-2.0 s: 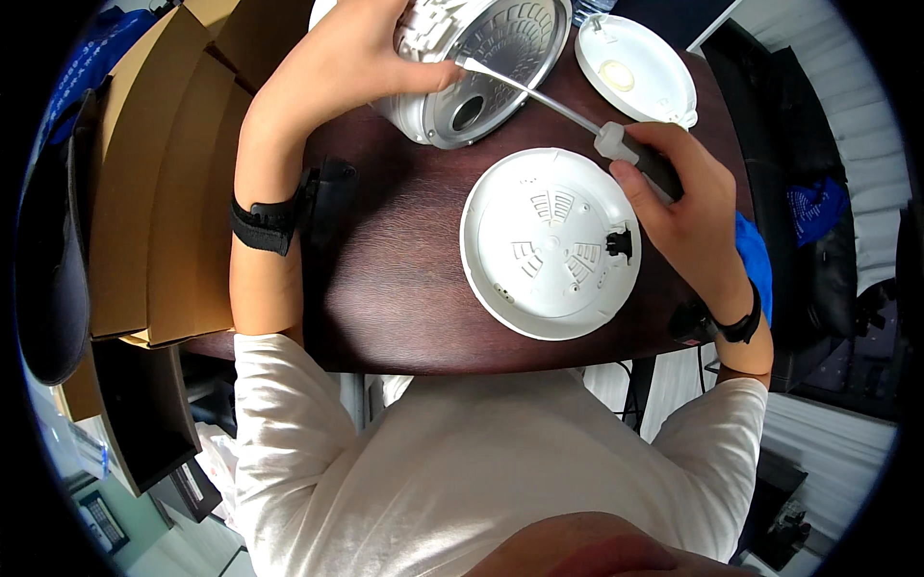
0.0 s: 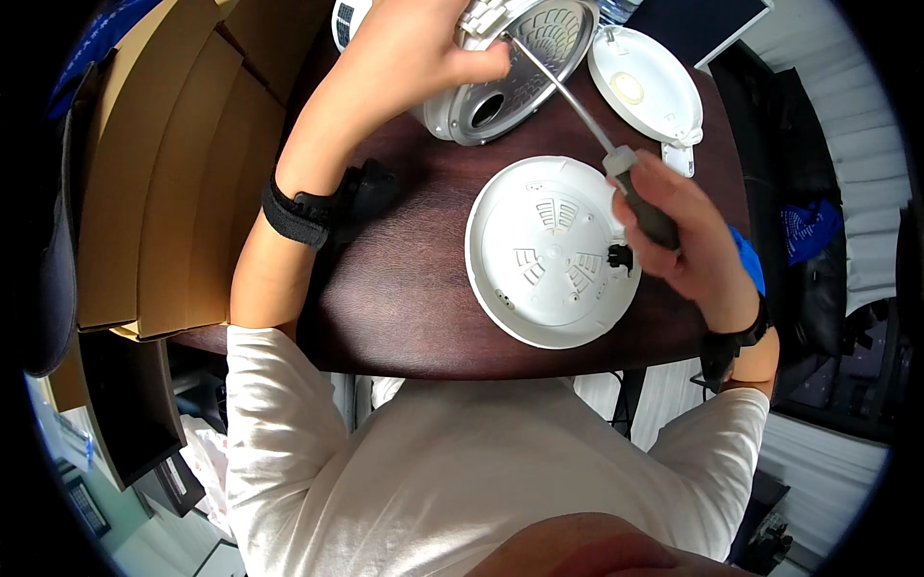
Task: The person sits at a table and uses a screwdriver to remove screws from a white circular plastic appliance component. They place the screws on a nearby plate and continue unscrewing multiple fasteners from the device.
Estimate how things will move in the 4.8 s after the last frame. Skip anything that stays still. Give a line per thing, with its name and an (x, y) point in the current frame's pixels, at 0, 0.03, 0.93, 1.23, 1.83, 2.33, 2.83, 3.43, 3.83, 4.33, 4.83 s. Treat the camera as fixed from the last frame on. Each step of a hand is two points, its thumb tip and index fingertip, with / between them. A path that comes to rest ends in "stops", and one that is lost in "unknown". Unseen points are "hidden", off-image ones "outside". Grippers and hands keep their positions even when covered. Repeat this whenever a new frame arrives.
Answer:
gray-handled flathead screwdriver: (609, 149) (606, 155) (608, 150) (607, 156) (584, 172) (633, 167) (630, 131) (610, 127) (600, 146) (642, 98) (650, 85)
right hand: (639, 162)/(617, 187) (635, 166)/(608, 194) (628, 186)/(630, 170) (627, 189)/(615, 183) (594, 214)/(593, 211) (638, 213)/(649, 195) (642, 176)/(661, 147) (618, 172)/(633, 148) (613, 191)/(618, 173) (664, 136)/(673, 106) (692, 118)/(678, 88)

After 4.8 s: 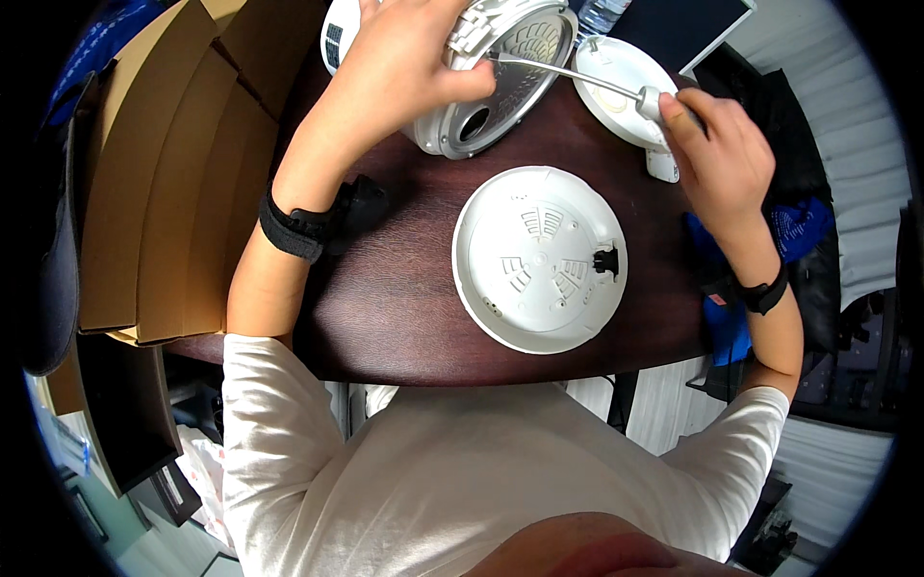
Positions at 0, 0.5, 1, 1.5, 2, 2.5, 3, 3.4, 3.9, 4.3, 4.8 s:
gray-handled flathead screwdriver: (628, 92) (630, 77) (574, 154) (600, 141) (620, 103) (635, 85) (641, 79) (688, 95) (690, 115) (674, 87) (676, 68)
white rice cooker with metal inner lid: (453, 62) (453, 63) (448, 61) (454, 59) (454, 61) (454, 61) (454, 60) (473, 47) (494, 44) (503, 38) (513, 38)
right hand: (671, 122)/(655, 93) (679, 105)/(661, 74) (575, 199)/(587, 178) (607, 185)/(624, 159) (652, 136)/(651, 108) (686, 117)/(665, 84) (706, 110)/(675, 74) (729, 129)/(720, 100) (718, 141)/(716, 116) (707, 117)/(704, 90) (708, 96)/(702, 69)

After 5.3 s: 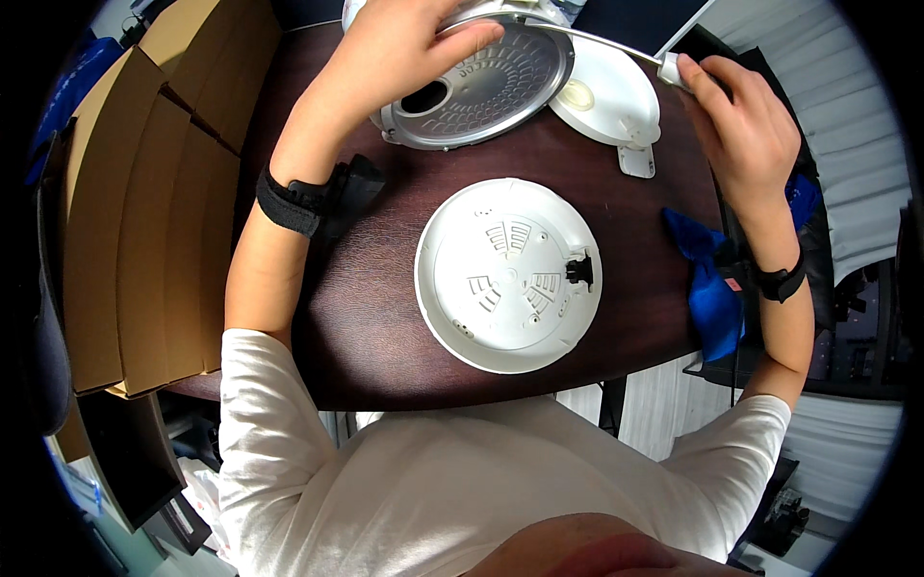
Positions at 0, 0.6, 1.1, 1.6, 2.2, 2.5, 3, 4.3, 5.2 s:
gray-handled flathead screwdriver: (650, 58) (630, 89) (593, 108) (581, 121) (640, 88) (645, 79) (649, 77) (609, 98) (652, 111)
left hand: (498, 31)/outside (491, 30)/outside (492, 29)/outside (493, 32)/outside (497, 32)/outside (499, 33)/outside (502, 32)/outside (490, 29)/outside (437, 53)/outside
right hand: (693, 88)/(679, 58) (641, 122)/(654, 95) (589, 142)/(606, 130) (577, 151)/(579, 142) (655, 118)/(673, 92) (665, 110)/(678, 84) (668, 108)/(680, 79) (617, 127)/(624, 118) (654, 137)/(660, 127)

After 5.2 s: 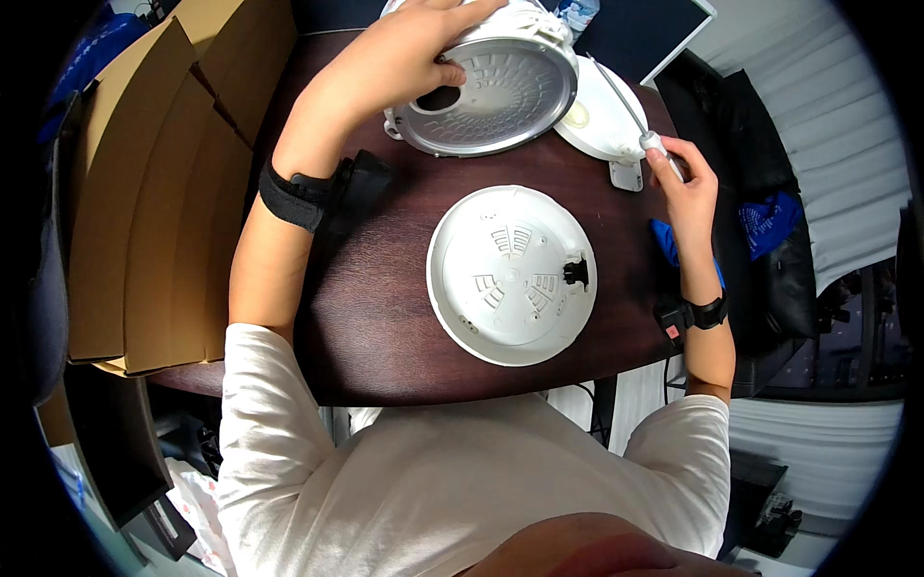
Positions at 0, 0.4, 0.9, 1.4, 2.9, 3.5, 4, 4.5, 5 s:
gray-handled flathead screwdriver: (642, 128) (651, 131) (635, 146) (630, 141) (582, 178) (555, 197) (610, 185) (639, 149) (644, 143)
white rice cooker with metal inner lid: (478, 61) (493, 76) (507, 81) stops
left hand: (457, 67)/(514, 1) (488, 80)/(530, 16) (518, 88)/(554, 29) (521, 89)/(554, 25) (530, 88)/(552, 25) (529, 85)/(552, 26) (539, 93)/(563, 36) (532, 93)/(556, 28) (530, 90)/(552, 27)
right hand: (644, 151)/(649, 143) (653, 158)/(657, 148) (646, 175)/(664, 151) (641, 170)/(658, 148) (580, 207)/(593, 211) (577, 208)/(542, 233) (616, 215)/(637, 198) (645, 179)/(666, 160) (650, 173)/(675, 159)

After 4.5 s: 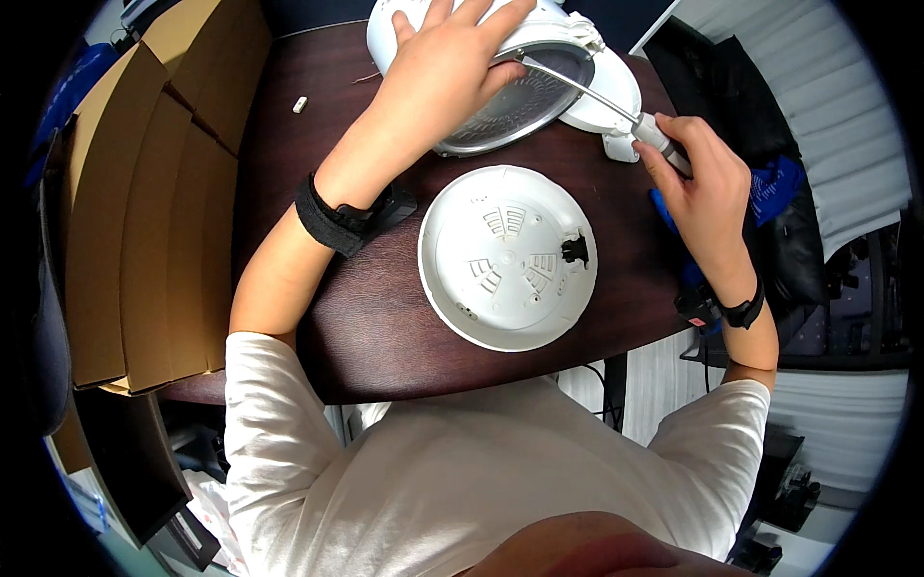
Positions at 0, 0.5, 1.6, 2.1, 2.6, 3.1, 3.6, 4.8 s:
gray-handled flathead screwdriver: (628, 115) (633, 109) (596, 147) (631, 111) (631, 112) (628, 118) (597, 131) (624, 117)
right hand: (637, 147)/(658, 126) (642, 141)/(667, 124) (599, 174)/(609, 177) (641, 144)/(663, 124) (642, 144)/(663, 123) (633, 148)/(661, 130) (599, 158)/(615, 161) (629, 149)/(656, 128)

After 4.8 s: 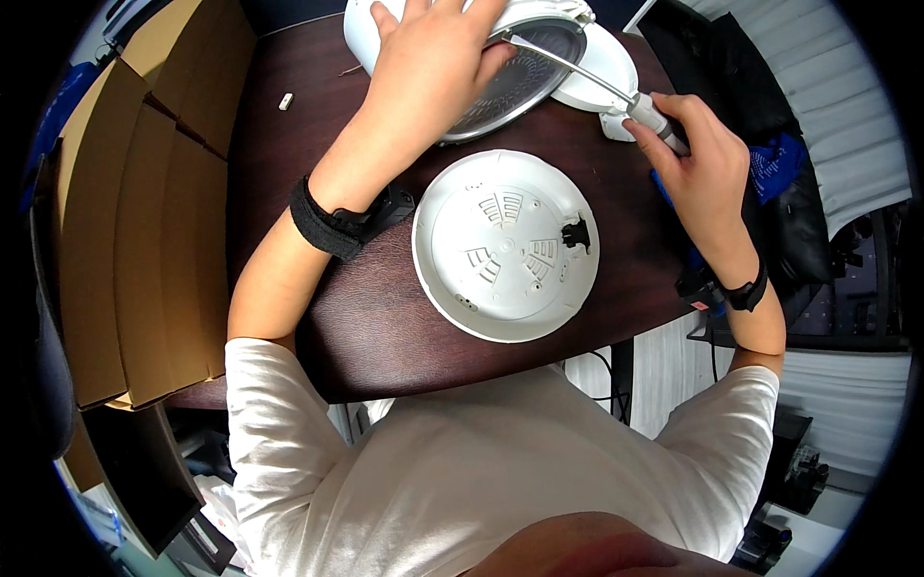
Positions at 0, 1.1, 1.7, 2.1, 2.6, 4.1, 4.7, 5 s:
gray-handled flathead screwdriver: (621, 95) (618, 99) (594, 118) (566, 151) (600, 140) (576, 132) (618, 87) (633, 74)
right hand: (627, 128)/(655, 106) (624, 131)/(651, 112) (599, 147)/(619, 150) (581, 152)/(573, 187) (604, 171)/(617, 169) (581, 155)/(588, 164) (622, 119)/(651, 98) (638, 103)/(666, 79)

